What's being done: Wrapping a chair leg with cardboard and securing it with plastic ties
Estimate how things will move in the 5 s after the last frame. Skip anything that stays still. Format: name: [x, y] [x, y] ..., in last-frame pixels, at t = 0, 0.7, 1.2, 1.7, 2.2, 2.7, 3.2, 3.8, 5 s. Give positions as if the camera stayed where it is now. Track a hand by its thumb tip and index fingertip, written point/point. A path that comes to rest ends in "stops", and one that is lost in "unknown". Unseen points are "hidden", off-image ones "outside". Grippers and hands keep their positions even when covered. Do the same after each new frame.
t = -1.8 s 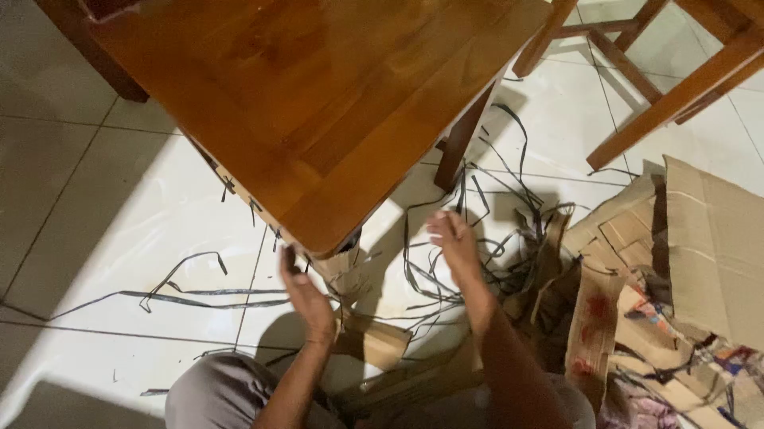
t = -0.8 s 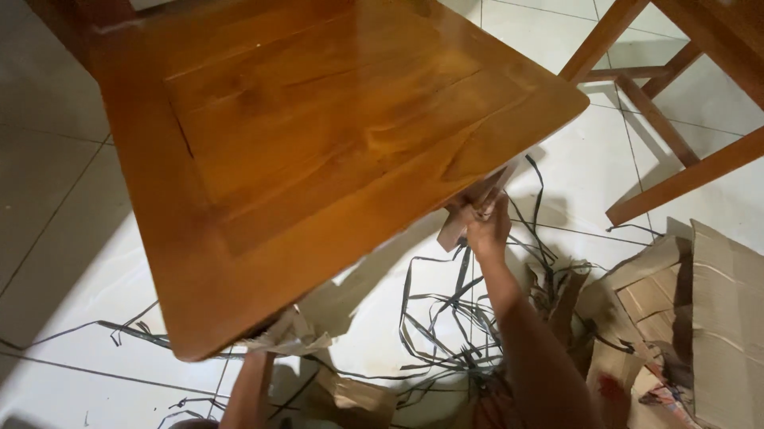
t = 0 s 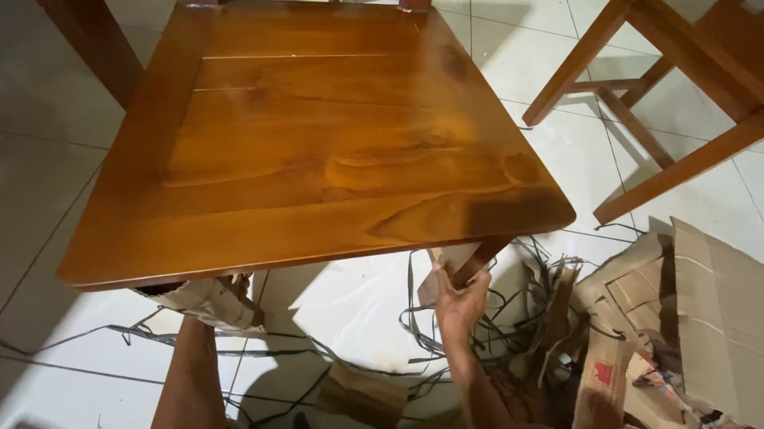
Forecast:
glossy wooden chair: [316, 137] [335, 122] [301, 123] [285, 131] [285, 124] [281, 119] [274, 112] stops
folded brown cardboard strip: [559, 304] [559, 304] [559, 304] [559, 304] [559, 304] [559, 304] [559, 304] [574, 302] [449, 353]
left hand: [207, 265]/[212, 271] [226, 310]/[221, 313] [448, 297]/[439, 267] [437, 303]/[435, 279] [422, 315]/[421, 294] [431, 354]/[425, 317] [470, 389]/[470, 358] [492, 400]/[494, 386] [458, 374]/[435, 323]
right hand: [433, 266]/[464, 274] [431, 270]/[450, 263] [441, 289]/[448, 257] [444, 294]/[437, 284] [431, 312]/[431, 296] [435, 317]/[438, 295] [485, 352]/[482, 345] [570, 346]/[580, 323] [461, 395]/[468, 359]

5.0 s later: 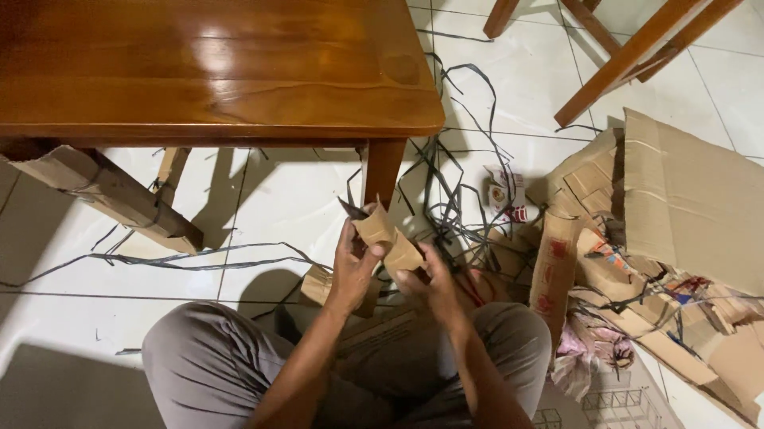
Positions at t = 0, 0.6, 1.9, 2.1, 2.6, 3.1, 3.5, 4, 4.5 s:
folded brown cardboard strip: [389, 242] [392, 241] [385, 189] [385, 184] [377, 175] [376, 172] [381, 170] [381, 169] [378, 176]
short black plastic tie scrap: hidden [396, 199] [394, 159] [395, 155] [382, 158] [375, 160] [380, 160] [383, 162] [378, 168]
left hand: [382, 244]/[366, 208] [390, 251]/[379, 223] [375, 200]/[356, 182] [369, 189]/[348, 172] [405, 183]/[374, 151] [403, 181]/[377, 156] [369, 168]/[380, 159] [379, 176]/[360, 150] [397, 193]/[369, 165]
right hand: [398, 273]/[406, 246] [405, 248]/[410, 235] [379, 212]/[399, 192] [373, 208]/[388, 184] [377, 207]/[384, 182] [416, 189]/[430, 154] [371, 174]/[407, 147] [352, 159]/[399, 137] [349, 167]/[387, 138]

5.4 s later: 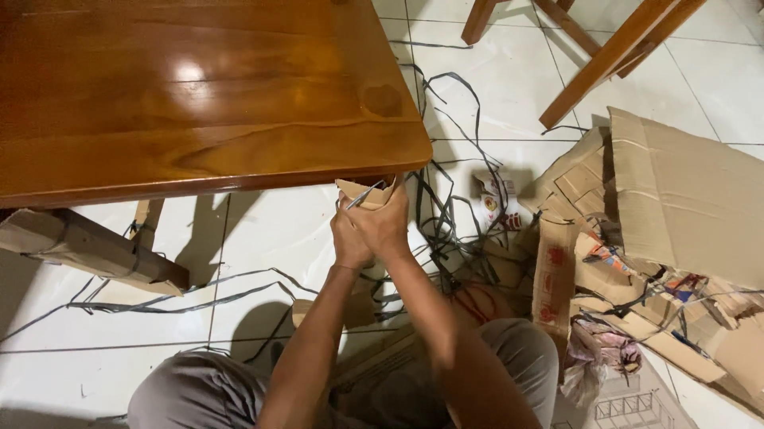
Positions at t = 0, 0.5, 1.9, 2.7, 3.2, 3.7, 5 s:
left hand: [381, 210]/[360, 193] [387, 209]/[371, 195] [390, 216]/[361, 193] [374, 206]/[340, 191] [394, 194]/[342, 187] [395, 227]/[342, 181] [377, 215]/[355, 168]
right hand: [341, 200]/[376, 168] [371, 199]/[383, 176] [426, 206]/[421, 197] [344, 210]/[369, 174] [340, 207]/[382, 178] [352, 220]/[371, 186] [343, 206]/[372, 186]

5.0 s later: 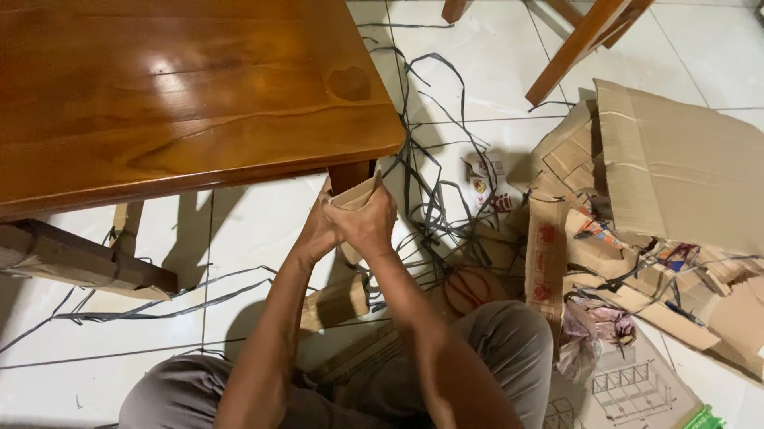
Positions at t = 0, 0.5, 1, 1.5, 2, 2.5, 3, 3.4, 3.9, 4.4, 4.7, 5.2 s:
folded brown cardboard strip: [355, 205] [354, 205] [355, 200] [356, 206] [357, 191] [355, 190] [355, 191] [353, 198] [352, 202] [356, 201] [357, 187] [358, 184]
black plastic tie: hidden hidden hidden hidden hidden hidden hidden hidden hidden [316, 184] [335, 196] [349, 193]
left hand: [361, 210]/[336, 163] [327, 221]/[327, 168] [360, 185]/[355, 180] [336, 184]/[337, 171] [368, 223]/[332, 194] [384, 220]/[347, 175] [360, 241]/[338, 178] [323, 159]/[334, 159] [306, 154]/[310, 151] [272, 196]/[290, 203] [331, 207]/[340, 220] [328, 213]/[342, 221]
right hand: [325, 204]/[355, 180] [325, 199]/[357, 179] [336, 186]/[356, 181] [322, 199]/[367, 164] [327, 191]/[375, 158] [325, 195]/[364, 165] [324, 193]/[363, 163] [325, 192]/[360, 165] [323, 191]/[365, 155] [332, 186]/[371, 157] [334, 185]/[375, 160] [336, 191]/[376, 176]

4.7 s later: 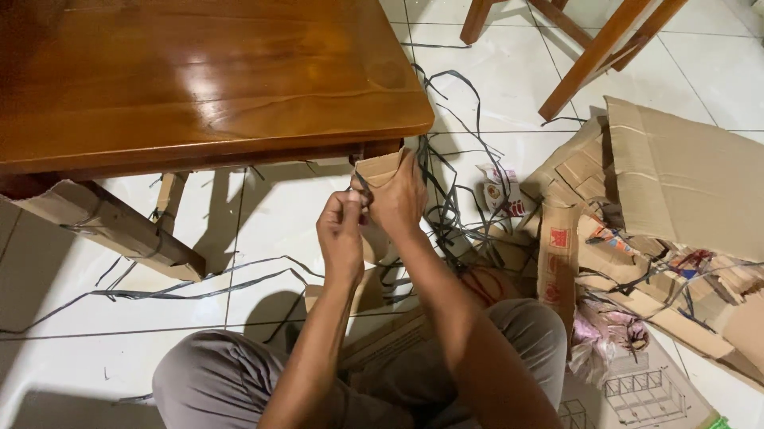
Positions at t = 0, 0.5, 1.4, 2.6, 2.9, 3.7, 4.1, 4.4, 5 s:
black plastic tie: [362, 184] [373, 183] [384, 181] [395, 180] [397, 180] [393, 179] [391, 180] [392, 180] [389, 187]
left hand: [358, 193]/[365, 206] [354, 200]/[366, 209] [375, 183]/[384, 193] [387, 183]/[390, 187] [386, 190]/[376, 172] [388, 182]/[375, 172] [386, 184]/[379, 175] [385, 185]/[370, 172] [377, 196]/[361, 173]
right hand: [358, 178]/[396, 157] [360, 182]/[397, 170] [409, 169]/[396, 171] [403, 185]/[401, 187] [405, 192]/[403, 171] [395, 191]/[393, 194] [401, 184]/[394, 187] [395, 182]/[400, 179] [397, 184]/[390, 183]

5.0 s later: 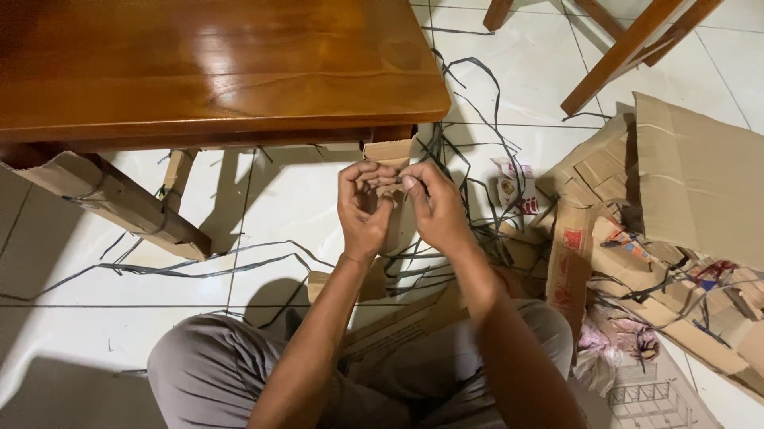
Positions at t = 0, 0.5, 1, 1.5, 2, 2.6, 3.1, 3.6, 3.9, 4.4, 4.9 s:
left hand: [387, 190]/[371, 166] [404, 188]/[390, 178] [392, 185]/[391, 190] [384, 183]/[383, 189] [383, 185]/[382, 192] [389, 188]/[389, 191] [394, 191]/[397, 187] [403, 193]/[398, 195] [400, 185]/[397, 193] [404, 185]/[398, 189] [404, 182]/[399, 185]
right hand: [409, 178]/[401, 177] [409, 177]/[399, 177] [405, 177]/[399, 176] [413, 174]/[411, 172] [402, 179]/[411, 190] [414, 171]/[421, 187] [406, 175]/[415, 189] [407, 170]/[415, 187] [412, 171]/[416, 180] [406, 178]/[408, 182] [403, 175]/[399, 171]

